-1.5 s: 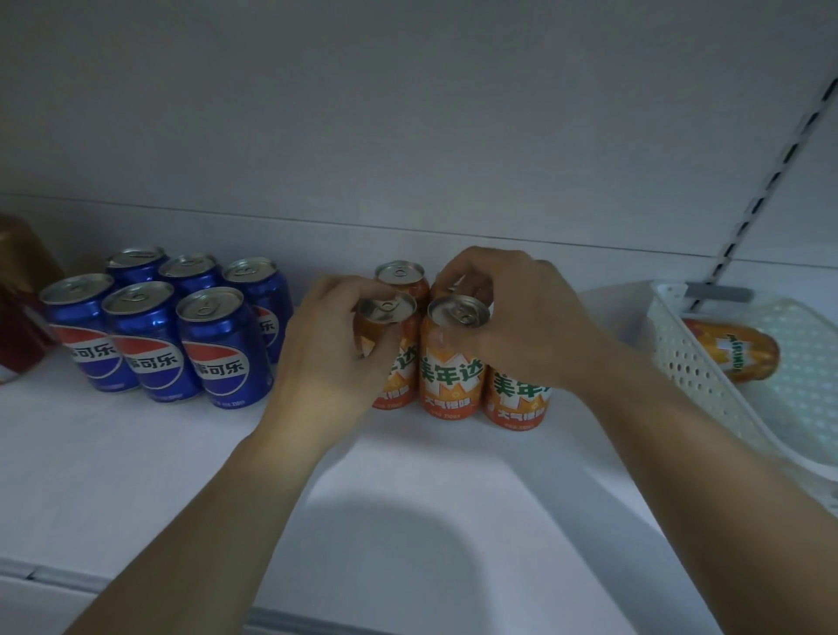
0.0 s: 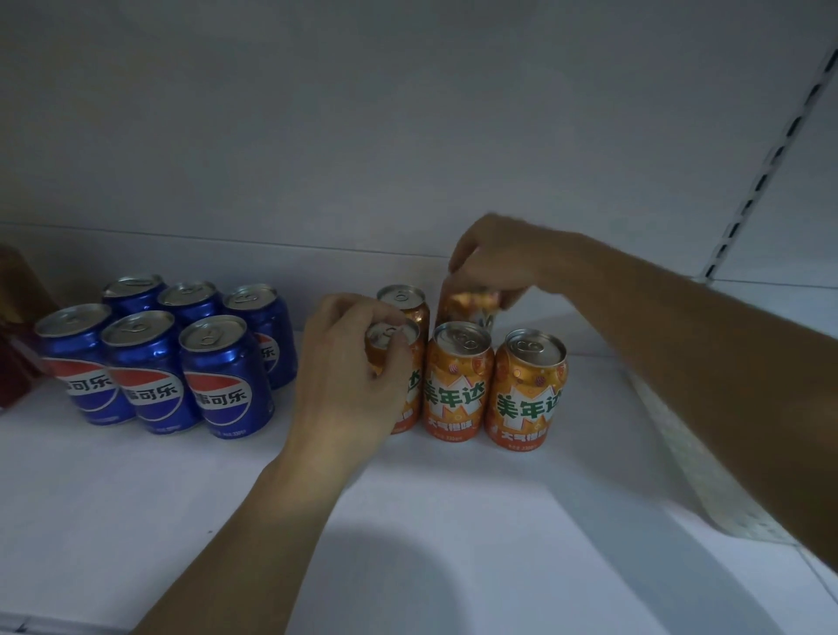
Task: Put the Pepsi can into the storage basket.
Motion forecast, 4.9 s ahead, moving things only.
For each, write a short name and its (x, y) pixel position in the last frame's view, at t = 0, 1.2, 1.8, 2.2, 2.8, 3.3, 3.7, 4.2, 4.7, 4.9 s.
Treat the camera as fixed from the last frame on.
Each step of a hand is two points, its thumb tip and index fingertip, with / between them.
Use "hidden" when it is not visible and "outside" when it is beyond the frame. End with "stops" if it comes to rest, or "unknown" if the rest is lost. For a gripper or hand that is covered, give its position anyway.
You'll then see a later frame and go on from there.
orange Mirinda can: (469, 309) (567, 305) (598, 322) (601, 301) (591, 302) (593, 312) (600, 315) (592, 314) (590, 313) (594, 323)
left hand: (397, 329)/(405, 315) (518, 296)/(589, 299) (550, 293)/(623, 301) (554, 297)/(609, 306) (526, 294)/(614, 312) (542, 295)/(623, 324) (553, 297)/(622, 309) (549, 285)/(574, 287) (546, 294)/(570, 280) (546, 299)/(582, 290)
right hand: (452, 279)/(460, 269) (618, 195)/(555, 181) (609, 206)/(551, 221) (622, 187)/(580, 183) (627, 182)/(572, 181) (620, 199)/(564, 202) (620, 194)/(572, 187) (615, 203)/(578, 179) (606, 200)/(572, 183) (606, 205)/(561, 197)

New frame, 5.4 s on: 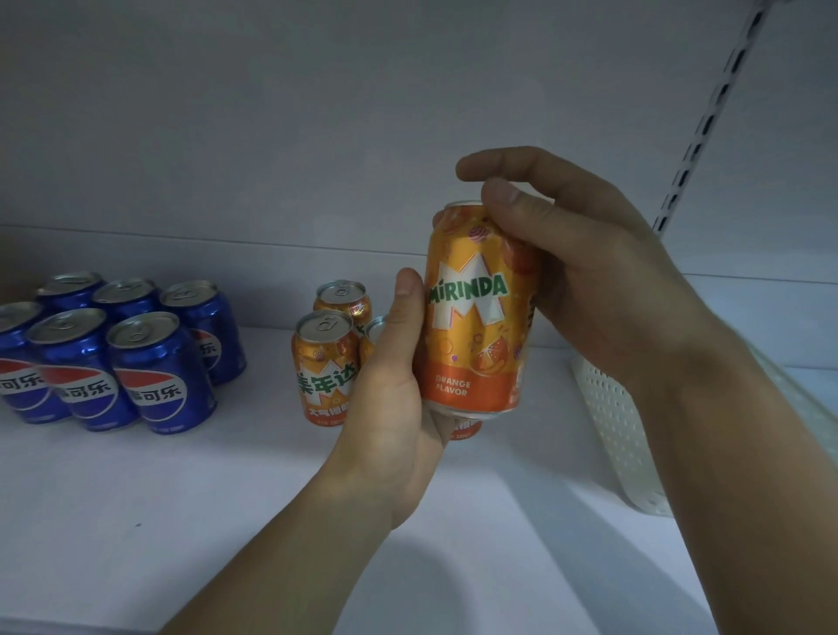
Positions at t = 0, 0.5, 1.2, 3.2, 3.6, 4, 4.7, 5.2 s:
orange Mirinda can: (477, 310) (480, 307) (482, 320) (433, 284) (392, 256) (395, 241) (390, 307) (395, 309)
left hand: (425, 287)/(490, 284) (434, 281)/(478, 275) (418, 291)/(508, 299) (472, 342)/(414, 230) (403, 304)/(352, 226) (337, 317)/(311, 269) (338, 342)/(327, 302) (354, 374)/(327, 315)
right hand: (490, 195)/(463, 176) (493, 188)/(463, 187) (498, 196)/(463, 210) (439, 277)/(427, 198) (382, 167)/(397, 144) (375, 190)/(405, 167) (373, 307)/(389, 279) (372, 312)/(390, 282)

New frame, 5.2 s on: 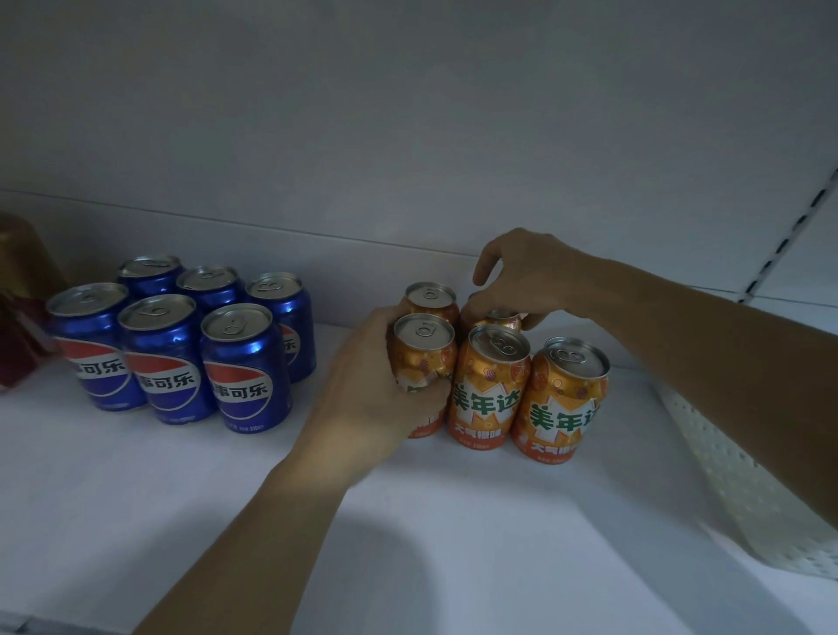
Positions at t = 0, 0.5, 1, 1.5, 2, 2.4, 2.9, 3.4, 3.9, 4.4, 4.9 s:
orange Mirinda can: (422, 373) (421, 379) (630, 360) (798, 314) outside (827, 305) (815, 314) (820, 328) (821, 324) (814, 325) (824, 336)
left hand: (454, 387)/(429, 321) (449, 401)/(419, 333) (608, 376)/(540, 275) (601, 307)/(625, 304) (621, 295)/(727, 319) (625, 292)/(696, 318) (634, 294)/(698, 320) (629, 289)/(699, 318) (628, 286)/(702, 316) (616, 290)/(707, 325) (610, 297)/(716, 346)
right hand: (464, 319)/(478, 288) (471, 250)/(491, 241) (548, 238)/(541, 195) (743, 178)/(673, 157) (730, 193)/(668, 165) (713, 184)/(647, 179) (707, 186)/(657, 157) (684, 206)/(631, 200) (694, 201)/(643, 185) (696, 206)/(634, 186) (698, 205)/(627, 203)

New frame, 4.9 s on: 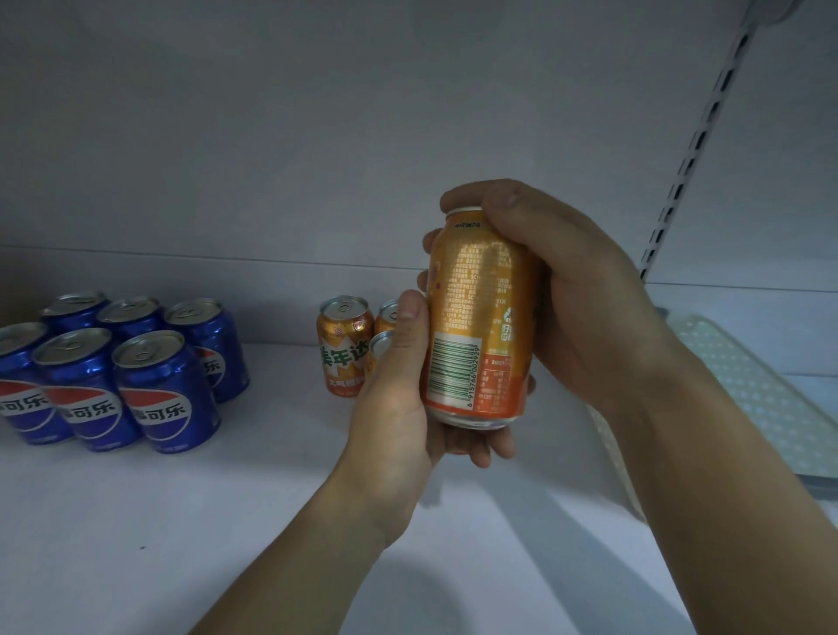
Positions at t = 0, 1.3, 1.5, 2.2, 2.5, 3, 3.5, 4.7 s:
orange Mirinda can: (482, 318) (481, 321) (484, 316) (488, 311) (489, 310) (509, 315) (515, 334) (237, 333)
left hand: (421, 299)/(521, 332) (435, 306)/(513, 323) (435, 299)/(519, 327) (453, 308)/(510, 311) (452, 306)/(506, 318) (433, 297)/(542, 351) (440, 288)/(537, 383) (333, 417)/(307, 315)
right hand: (489, 215)/(448, 216) (485, 215)/(453, 207) (491, 204)/(455, 199) (495, 205)/(455, 204) (499, 208)/(459, 204) (504, 193)/(468, 237) (479, 205)/(457, 283) (248, 320)/(252, 255)

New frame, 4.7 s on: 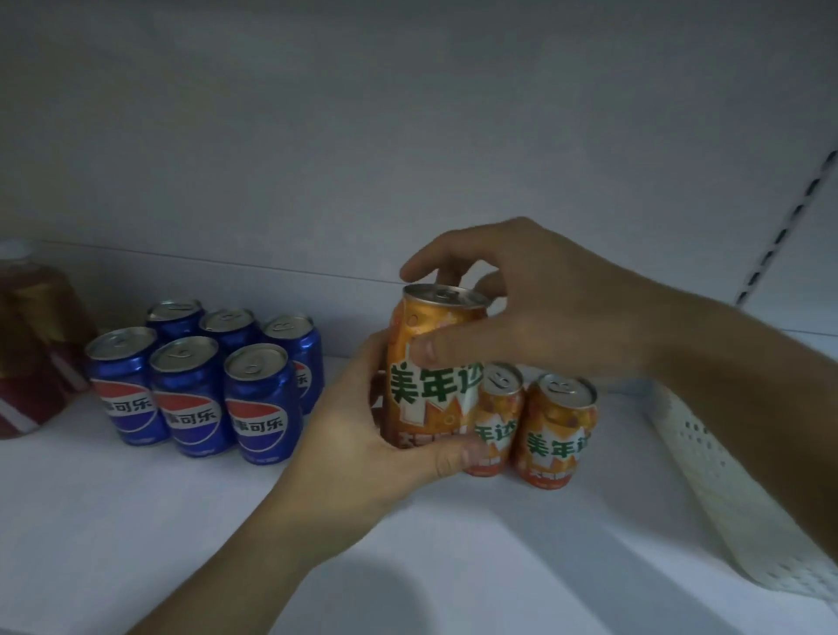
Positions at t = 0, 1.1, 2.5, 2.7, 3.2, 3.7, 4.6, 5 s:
orange Mirinda can: (435, 373) (422, 405) (432, 410) stops
orange Mirinda can: (435, 365) (435, 365) (620, 400) (629, 418) (651, 421) (651, 415) stops
left hand: (477, 453)/(432, 344) (437, 443)/(411, 393) (577, 370)/(621, 387) (562, 364)/(655, 416) (600, 395)/(617, 376) (596, 393)/(629, 393) (594, 386)/(616, 381) (597, 398)/(627, 390)
right hand: (408, 353)/(396, 284) (406, 320)/(403, 308) (697, 296)/(627, 296) (684, 303)/(609, 299) (688, 310)/(619, 305) (685, 324)/(632, 306) (688, 328)/(643, 305) (688, 329)/(626, 305)

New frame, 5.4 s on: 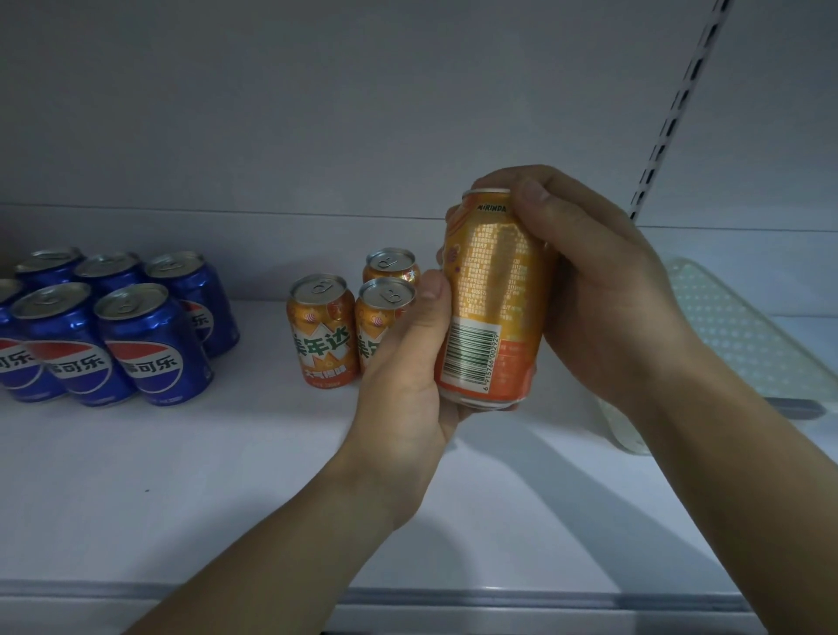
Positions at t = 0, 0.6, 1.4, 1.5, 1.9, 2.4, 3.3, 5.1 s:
orange Mirinda can: (494, 300) (495, 309) (492, 311) (494, 313) (490, 309) (476, 304) (506, 318) hidden
left hand: (441, 283)/(486, 280) (442, 294)/(496, 298) (434, 282)/(477, 278) (440, 279)/(476, 273) (452, 275)/(491, 276) (423, 276)/(475, 271) (456, 269)/(560, 339) unknown
right hand: (518, 206)/(478, 203) (522, 196)/(475, 209) (526, 197)/(478, 188) (528, 193)/(480, 184) (523, 190)/(472, 181) (505, 205)/(462, 191) (524, 199)/(483, 256) unknown

